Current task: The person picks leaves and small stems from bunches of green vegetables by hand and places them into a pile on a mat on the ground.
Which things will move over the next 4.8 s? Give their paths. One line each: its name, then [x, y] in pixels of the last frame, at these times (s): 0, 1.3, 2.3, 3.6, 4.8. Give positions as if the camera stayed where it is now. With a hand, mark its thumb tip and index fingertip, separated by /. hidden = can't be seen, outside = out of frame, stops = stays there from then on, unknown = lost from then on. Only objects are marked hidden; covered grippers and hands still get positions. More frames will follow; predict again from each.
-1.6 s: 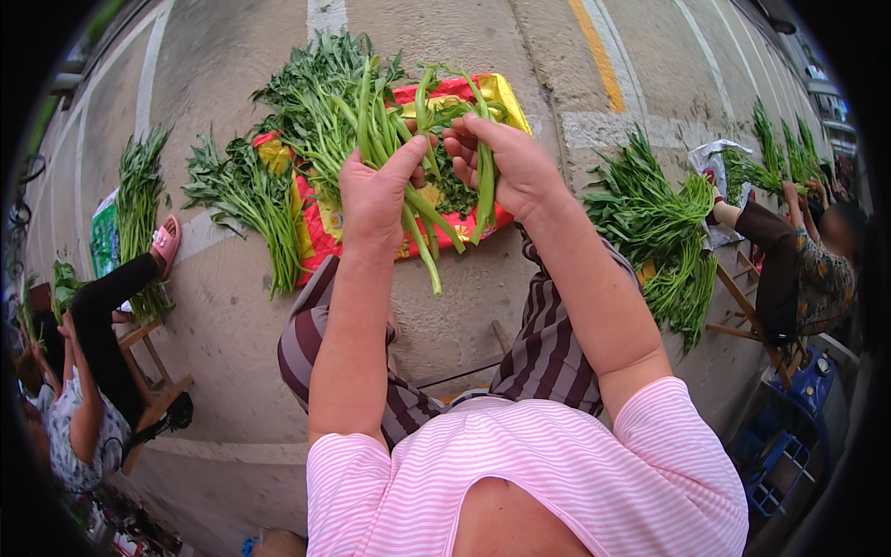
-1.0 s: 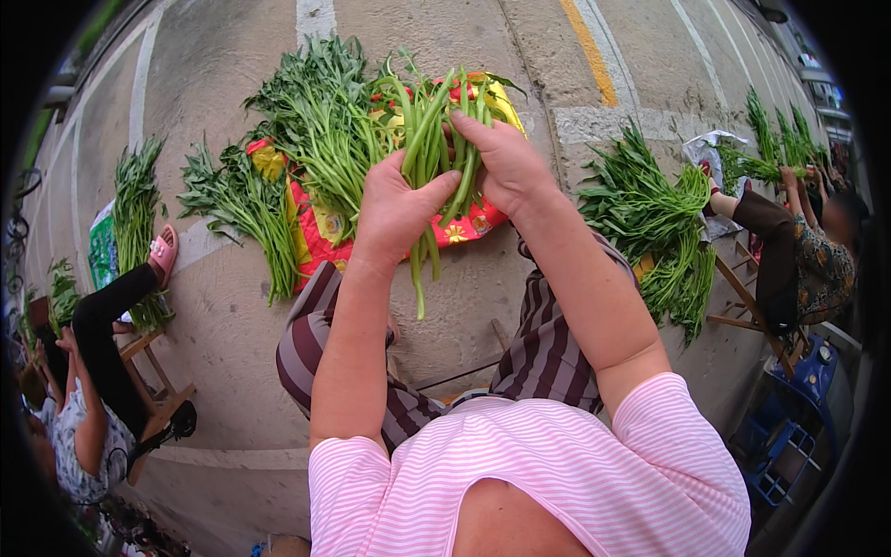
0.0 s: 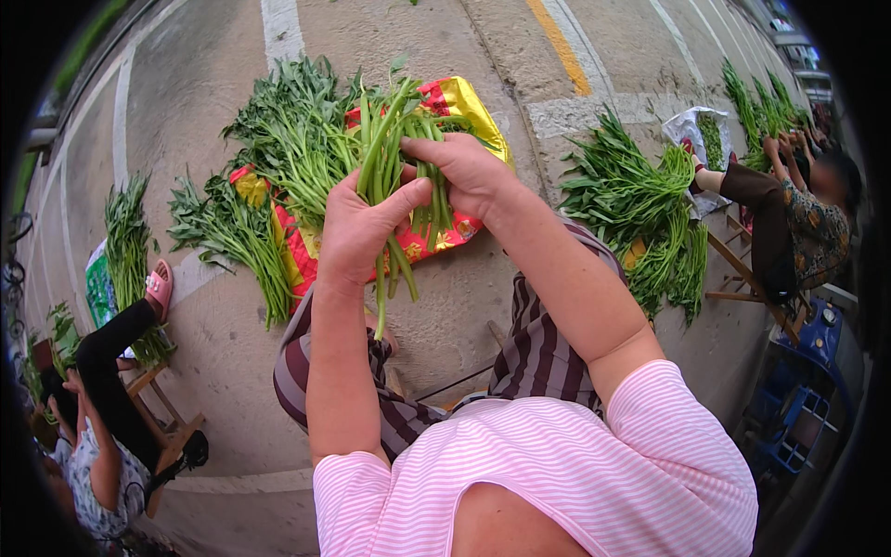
bunch of green vegetable stems: [379, 174] [352, 199] [288, 206] [343, 189] [372, 190]
bunch of trimmed green stems: [432, 174] [427, 155] [502, 105] [468, 138] [530, 81]
left hand: [422, 182]/[412, 172] [365, 158]/[365, 151] [266, 167]/[272, 169] [362, 157]/[353, 157] [413, 184]/[406, 180]
right hand: [405, 138]/[394, 144] [397, 157]/[394, 141] [493, 83]/[486, 87] [448, 127]/[426, 127] [541, 52]/[525, 53]

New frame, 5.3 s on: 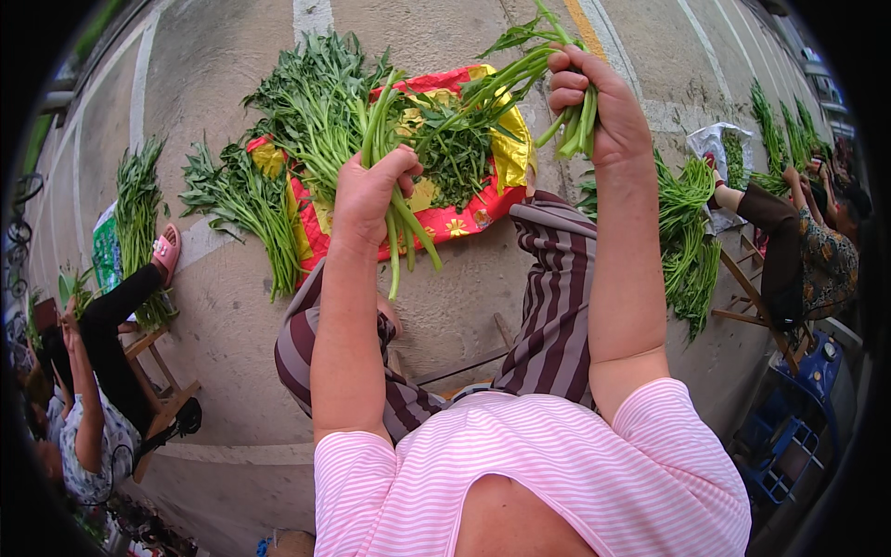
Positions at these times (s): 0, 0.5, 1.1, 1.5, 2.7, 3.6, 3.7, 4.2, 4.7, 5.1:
bunch of green vegetable stems: [381, 170] [368, 175] [384, 166] [387, 171] [329, 169] [346, 169] [346, 168] [361, 163] stops
bunch of trimmed green stems: [564, 77] [561, 77] [447, 113] [430, 125] [545, 72] [528, 71] [527, 71] [526, 87] [541, 69] [555, 69]
left hand: [410, 155]/[410, 154] [378, 133]/[387, 134] [362, 120]/[401, 109] [395, 130]/[408, 114] [316, 129]/[319, 129] [352, 129]/[349, 129] [353, 131]/[348, 128] [390, 141]/[374, 123] [382, 136]/[380, 134] [378, 146]/[376, 142]
right hand: [572, 47]/[558, 46] [566, 48]/[555, 51] [422, 138]/[435, 108] [408, 154]/[418, 119] [562, 62]/[549, 61] [544, 59]/[518, 58] [543, 66]/[518, 66] [541, 92]/[511, 81] [559, 65]/[538, 68] [578, 58]/[561, 59]

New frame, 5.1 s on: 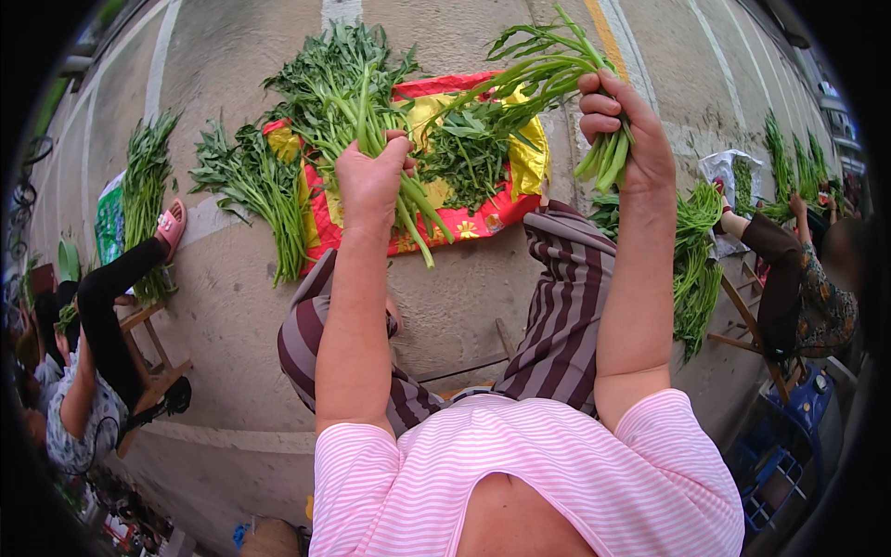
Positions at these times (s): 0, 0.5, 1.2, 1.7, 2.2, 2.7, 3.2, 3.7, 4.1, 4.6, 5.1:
bunch of green vegetable stems: [381, 160] [373, 163] [370, 163] [370, 163] [361, 163] [352, 155] [375, 163] [432, 161] [429, 147] [427, 142] [363, 151]
bunch of trimmed green stems: [588, 84] [596, 85] [596, 85] [593, 84] [592, 87] [595, 93] [592, 104] [555, 113] [490, 114] [489, 122] [569, 101]
left hand: [404, 140]/[402, 135] [388, 134]/[391, 132] [375, 132]/[381, 131] [373, 134]/[378, 134] [366, 132]/[368, 131] [359, 131]/[359, 129] [383, 128]/[382, 124] [436, 123]/[448, 133] [425, 123]/[440, 119] [448, 139]/[446, 127] [357, 120]/[351, 116]
right hand: [611, 75]/[594, 75] [619, 74]/[608, 71] [614, 72]/[605, 73] [609, 71]/[599, 73] [605, 73]/[594, 67] [605, 77]/[593, 66] [601, 75]/[592, 76] [531, 92]/[534, 90] [469, 139]/[489, 113] [475, 139]/[489, 112] [561, 94]/[565, 88]

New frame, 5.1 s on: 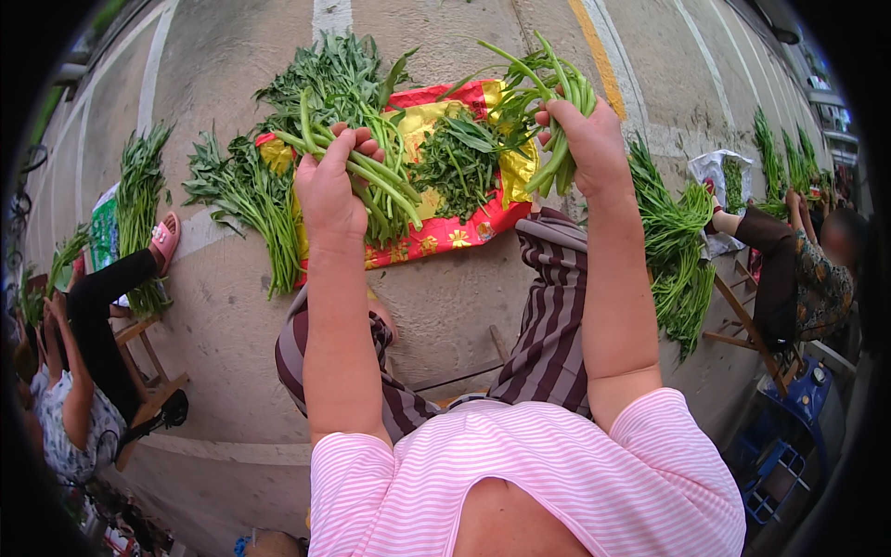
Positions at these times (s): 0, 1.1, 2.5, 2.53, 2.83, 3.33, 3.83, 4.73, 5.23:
bunch of green vegetable stems: [355, 163] [206, 199] [214, 227] [218, 226] [250, 193] [359, 132] [390, 155] [311, 173] [358, 153]
bunch of trimmed green stems: [557, 109] [539, 94] hidden hidden hidden hidden hidden hidden hidden
left hand: [349, 132]/[343, 128] [189, 172]/[189, 155] [189, 201]/[197, 185] [190, 201]/[198, 185] [227, 169]/[232, 155] [378, 130]/[379, 103] [412, 130]/[410, 128] [276, 120]/[296, 139] [384, 113]/[383, 117]
right hand: [549, 102]/[552, 95] [542, 93]/[538, 82] [363, 170]/[387, 161] [362, 174]/[387, 163] [363, 161]/[377, 147] [394, 158]/[382, 154] [422, 169]/[425, 163] [476, 103]/[463, 111] [439, 119]/[422, 115]

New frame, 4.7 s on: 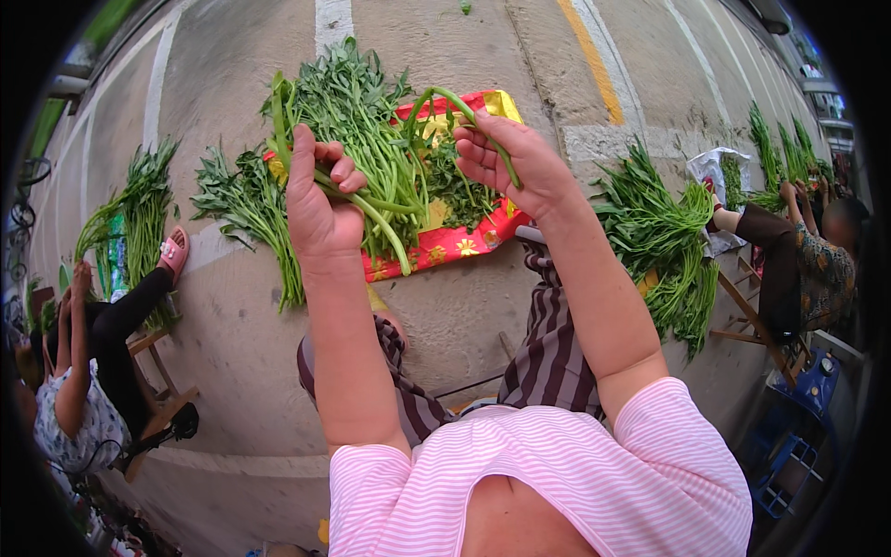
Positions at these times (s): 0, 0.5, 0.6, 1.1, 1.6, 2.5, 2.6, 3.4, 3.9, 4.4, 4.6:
bunch of green vegetable stems: [327, 184] [372, 164] [378, 163] [363, 151] [374, 140] [363, 138] [362, 137] [369, 141] [383, 126] [381, 130] [391, 141]
left hand: [293, 133]/[312, 151] [397, 126]/[395, 130] [405, 131]/[401, 135] [372, 135]/[386, 125] [374, 138]/[391, 125] [357, 144]/[384, 127] [352, 144]/[380, 126] [362, 139]/[380, 121] [386, 144]/[403, 126] [380, 142]/[396, 126] [400, 144]/[408, 136]
right hand: [482, 115]/[469, 122] [448, 131]/[431, 127] [433, 149]/[421, 142] [417, 177]/[402, 167] [432, 160]/[427, 157] [440, 140]/[436, 143] [443, 141]/[438, 145] [469, 136]/[466, 120] [435, 153]/[427, 174] [456, 154]/[473, 160] [476, 150]/[505, 149]

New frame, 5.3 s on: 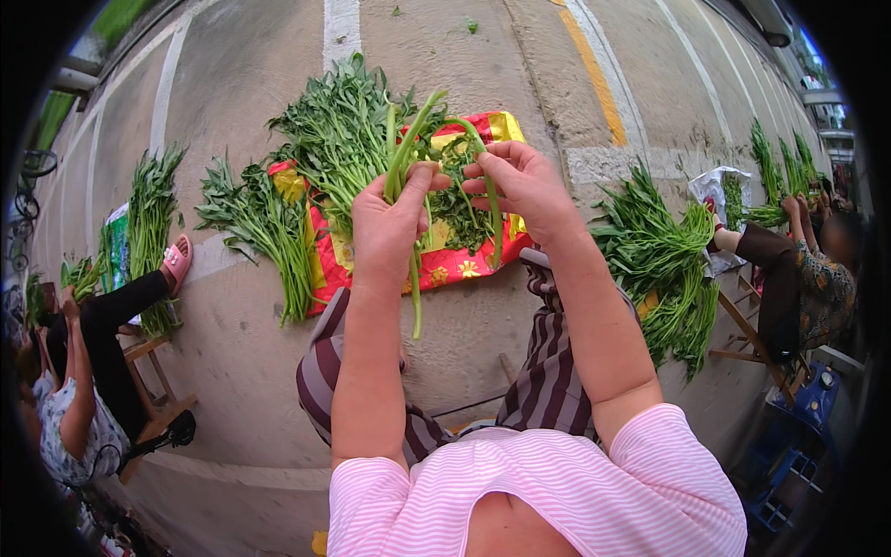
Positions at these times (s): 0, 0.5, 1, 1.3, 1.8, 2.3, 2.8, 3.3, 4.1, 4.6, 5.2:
bunch of green vegetable stems: [404, 181] [363, 190] [368, 189] [374, 192] [393, 188] [414, 187] [375, 195] [386, 186] [398, 187] [398, 186] [406, 183]
curved green stems with leafy tips: [480, 153] [518, 110] [509, 116] [512, 113] [495, 150] [455, 173] [506, 134] [511, 126] [475, 161] [487, 158] [474, 169]
left hand: [428, 168]/[435, 167] [381, 163]/[382, 156] [393, 163]/[393, 156] [383, 158]/[393, 156] [387, 162]/[407, 148] [414, 163]/[433, 147] [368, 166]/[384, 156] [406, 167]/[412, 160] [436, 177]/[426, 166] [436, 178]/[420, 167] [443, 176]/[427, 164]
right hand: [482, 152]/[479, 155] [547, 123]/[524, 128] [538, 130]/[511, 137] [542, 127]/[514, 132] [479, 148]/[459, 157] [429, 189]/[421, 185] [506, 138]/[494, 141] [525, 126]/[511, 140] [483, 160]/[469, 183] [496, 154]/[480, 177] [478, 169]/[465, 194]

